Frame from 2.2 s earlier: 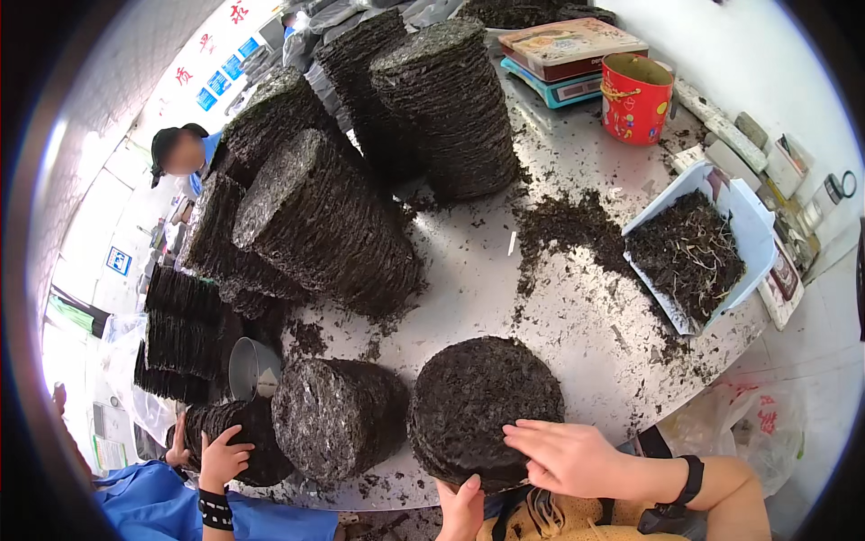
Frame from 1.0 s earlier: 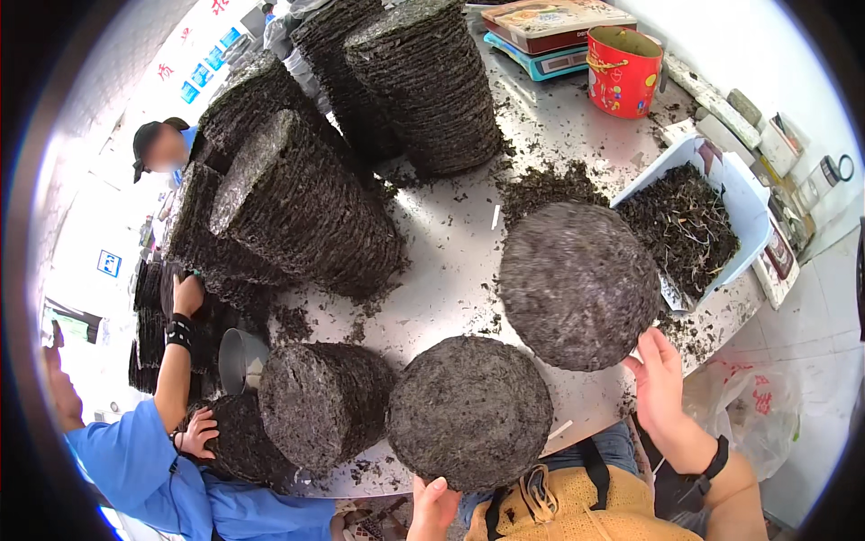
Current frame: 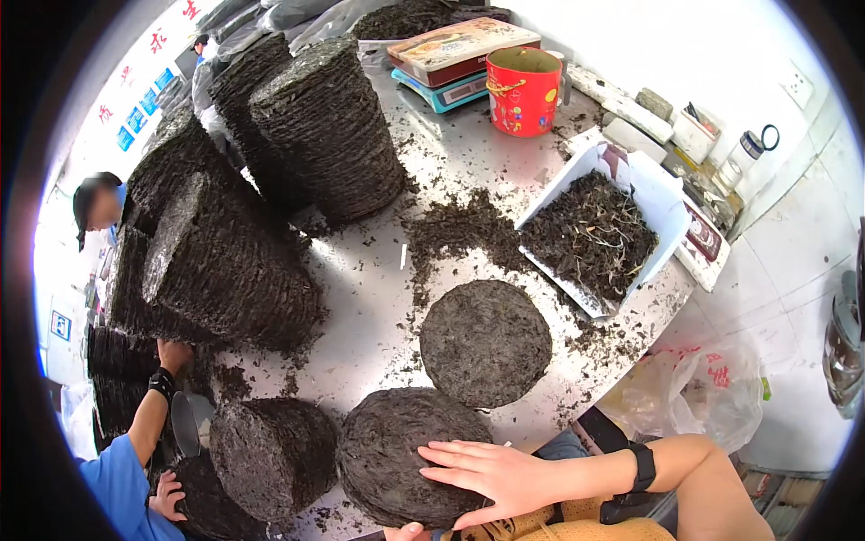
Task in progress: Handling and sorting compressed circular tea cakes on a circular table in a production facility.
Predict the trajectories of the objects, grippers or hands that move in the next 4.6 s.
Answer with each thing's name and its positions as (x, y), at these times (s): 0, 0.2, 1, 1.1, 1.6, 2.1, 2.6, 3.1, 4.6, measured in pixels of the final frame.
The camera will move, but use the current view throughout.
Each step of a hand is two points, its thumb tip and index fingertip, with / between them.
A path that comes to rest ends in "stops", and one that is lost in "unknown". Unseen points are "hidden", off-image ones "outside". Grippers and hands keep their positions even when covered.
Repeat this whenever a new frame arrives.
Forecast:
short stack of dark round cakes: hidden hidden hidden (395, 468) (394, 464) (403, 455) (397, 462) (401, 450) (401, 463)
dark round cake: (414, 454) (405, 456) (475, 353) (475, 353) (475, 353) (475, 353) hidden hidden hidden
dark round cake: hidden hidden hidden hidden hidden hidden (396, 460) (400, 448) (470, 337)
right hand: (456, 520)/(425, 466) (463, 515)/(429, 471) (502, 450)/(496, 409) (476, 506)/(455, 450) (449, 530)/(415, 492) (466, 514)/(427, 494) (497, 450)/(486, 435) (485, 488)/(481, 481) (543, 382)/(540, 345)

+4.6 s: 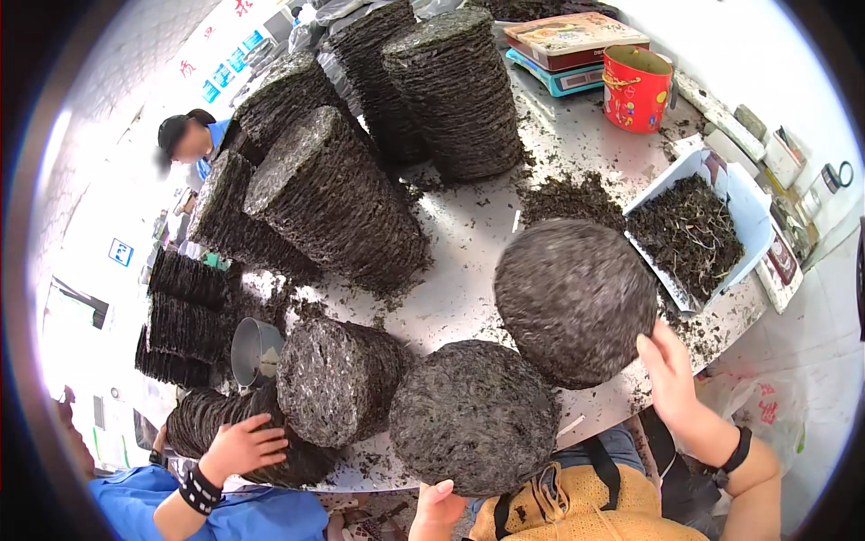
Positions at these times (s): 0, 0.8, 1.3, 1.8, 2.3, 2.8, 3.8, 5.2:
short stack of dark round cakes: (473, 418) (470, 416) (464, 421) (469, 426) (480, 423) (472, 423) (459, 407) (488, 390)
dark round cake: (473, 415) (580, 304) (581, 309) (581, 309) hidden hidden hidden hidden
left hand: (445, 480)/(443, 438) (448, 486)/(449, 436) (431, 493)/(438, 443) (461, 489)/(447, 440) (467, 487)/(451, 435) (445, 481)/(434, 429) (477, 482)/(458, 433) (488, 459)/(477, 430)
right hand: (632, 354)/(634, 320) (641, 332)/(647, 300) (516, 492)/(500, 448) (559, 447)/(545, 424) (551, 471)/(546, 444) (623, 325)/(623, 321) (522, 472)/(497, 434) (562, 328)/(566, 321)

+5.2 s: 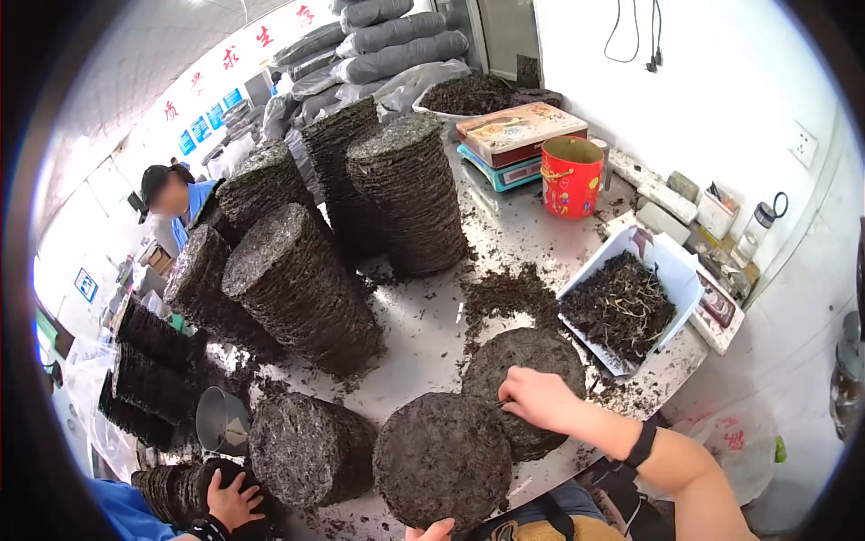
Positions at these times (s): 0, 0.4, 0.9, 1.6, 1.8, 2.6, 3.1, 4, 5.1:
short stack of dark round cakes: (442, 461) (453, 458) (440, 454) (425, 462) (411, 458) (404, 457) (419, 386) (392, 445) (412, 435)
left hand: (448, 521)/(435, 496) (457, 518)/(441, 494) (414, 520)/(424, 522) (451, 509)/(410, 480) (449, 522)/(426, 488) (394, 499)/(387, 482) (418, 447)/(404, 430) (406, 493)/(388, 476) (414, 485)/(401, 470)
right hand: (505, 404)/(509, 398) (521, 365)/(518, 369) (621, 316)/(619, 309) (470, 515)/(449, 490) (463, 524)/(441, 497) (576, 385)/(596, 345) (573, 403)/(575, 388) (523, 355)/(517, 362) (506, 369)/(510, 376)

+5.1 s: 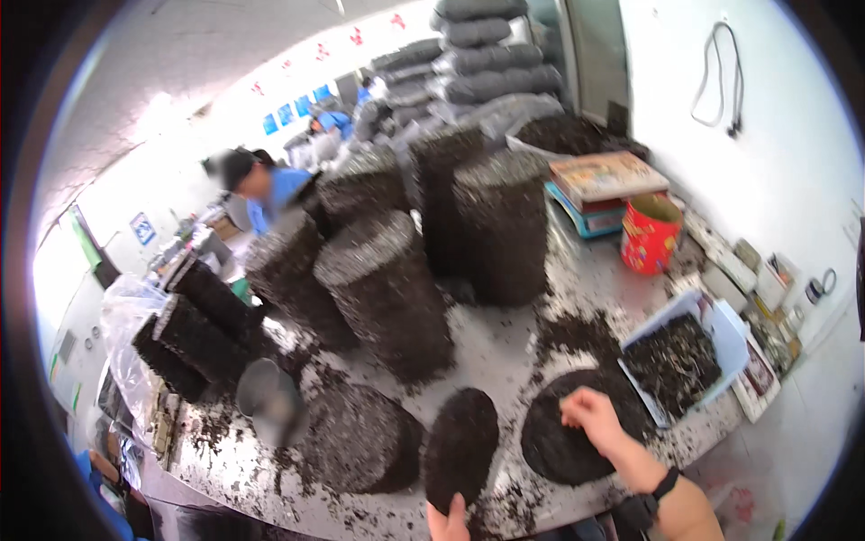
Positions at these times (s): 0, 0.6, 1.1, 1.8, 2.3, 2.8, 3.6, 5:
short stack of dark round cakes: (461, 449) (445, 458) (576, 426) stops
medium stack of dark round cakes: (359, 440) (359, 440) (359, 440) (359, 440) (359, 440) (359, 440) (414, 457) (447, 479)
left hand: (454, 493)/(443, 478) (440, 498)/(421, 480) (569, 512)/(573, 472) (521, 536)/(531, 515) (495, 529)/(500, 507) (432, 506)/(431, 485) (406, 450)/(386, 417) (484, 536)/(471, 505)
right hand: (563, 404)/(564, 411) (593, 388)/(584, 395) (719, 342)/(716, 336) (729, 347)/(721, 347) (661, 402)/(658, 392) (594, 467)/(601, 432) (563, 468)/(564, 440) (557, 401)/(546, 393)

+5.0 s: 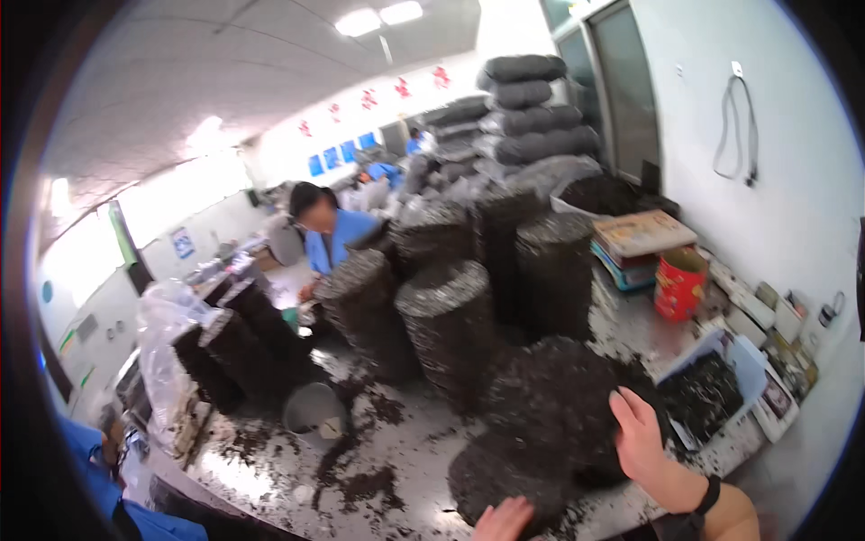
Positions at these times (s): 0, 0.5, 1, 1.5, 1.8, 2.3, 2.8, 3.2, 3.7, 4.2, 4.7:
dark round cake: (557, 403) (553, 464) (586, 438) (593, 442) (663, 384) (632, 415) (632, 415) (632, 415) hidden hidden hidden
left hand: (536, 538)/(529, 505) (512, 514)/(516, 503) (566, 492)/(575, 498) (570, 485)/(567, 505) (612, 530)/(610, 494) outside outside (464, 530)/(437, 502) (478, 519)/(447, 493) (460, 511)/(439, 485) (477, 509)/(441, 484)
right hand: (613, 403)/(604, 399) (629, 435)/(623, 422) (593, 487)/(598, 481) (710, 414)/(696, 413) (694, 427)/(696, 412) (656, 474)/(656, 458) (553, 531)/(541, 496) (549, 526)/(534, 495) (690, 424)/(700, 405) (524, 533)/(515, 500) (687, 419)/(691, 406)

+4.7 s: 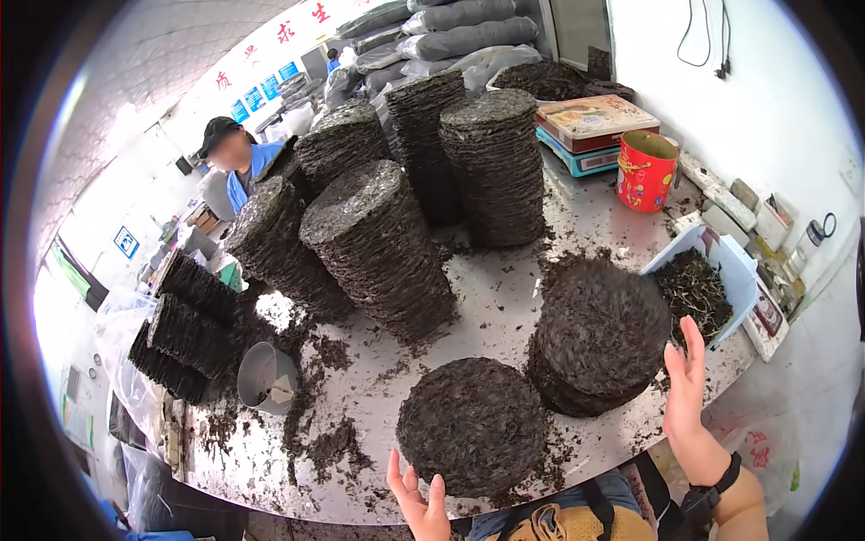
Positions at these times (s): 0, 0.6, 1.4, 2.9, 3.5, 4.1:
short stack of dark round cakes: (595, 345) (595, 345) (595, 345) (602, 324) (574, 279) (303, 458)
left hand: (438, 475)/(393, 449) (420, 488)/(400, 460) outside/(575, 506) (559, 405)/(559, 409) (510, 403)/(523, 388) (319, 511)/(324, 494)
right hand: (676, 342)/(678, 323) (569, 428)/(571, 380) (646, 383)/(638, 348) (652, 374)/(644, 342) (698, 395)/(718, 279) (516, 478)/(497, 443)

